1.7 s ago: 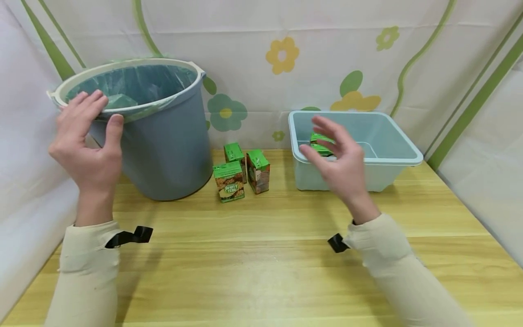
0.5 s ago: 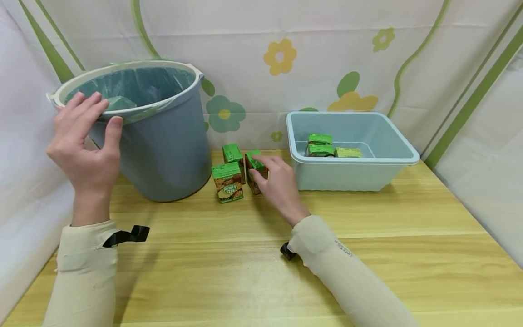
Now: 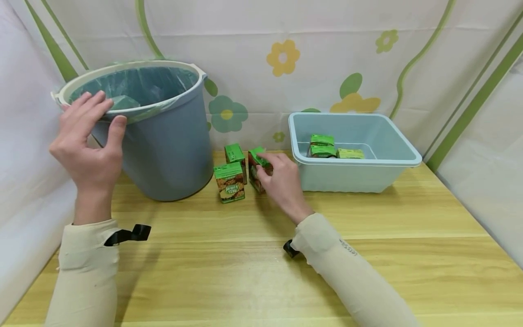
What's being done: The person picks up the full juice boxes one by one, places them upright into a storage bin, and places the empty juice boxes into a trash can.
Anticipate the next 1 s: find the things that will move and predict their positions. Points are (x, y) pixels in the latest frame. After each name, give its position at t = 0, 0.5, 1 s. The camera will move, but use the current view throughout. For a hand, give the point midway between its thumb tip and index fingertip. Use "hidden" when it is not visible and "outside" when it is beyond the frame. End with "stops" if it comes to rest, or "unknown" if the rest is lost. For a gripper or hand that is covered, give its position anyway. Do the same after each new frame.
red juice box with green top: (258, 170) (256, 141) (246, 114)
right hand: (257, 160) (259, 133) (254, 101)

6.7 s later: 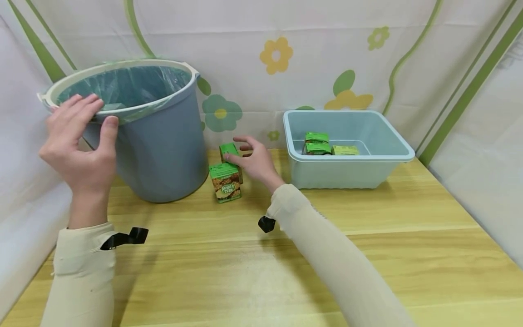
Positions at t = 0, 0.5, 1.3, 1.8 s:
brown juice box with green top: (231, 158) (231, 159) (237, 158) (234, 144)
right hand: (228, 145) (227, 145) (229, 147) (236, 132)

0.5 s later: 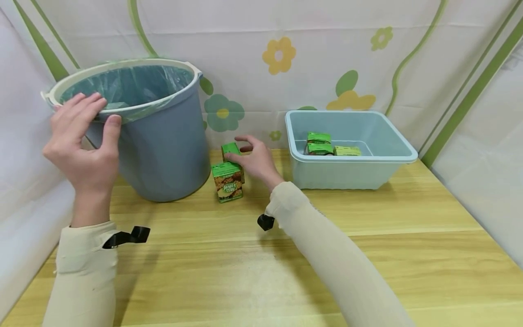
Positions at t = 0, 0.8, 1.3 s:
brown juice box with green top: (233, 159) (239, 158) (237, 143)
right hand: (229, 145) (231, 147) (238, 131)

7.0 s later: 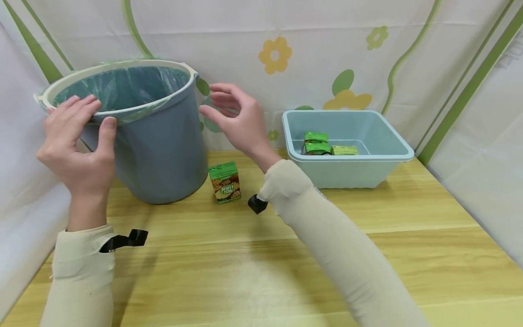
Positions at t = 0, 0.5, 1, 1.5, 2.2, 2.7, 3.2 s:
orange-brown juice box with green top: (225, 183) (225, 183) (225, 183) (225, 183) (226, 182) (225, 172) (222, 155)
right hand: (202, 96) (221, 120) (226, 149) (224, 167) (226, 170) (226, 160) (225, 139)

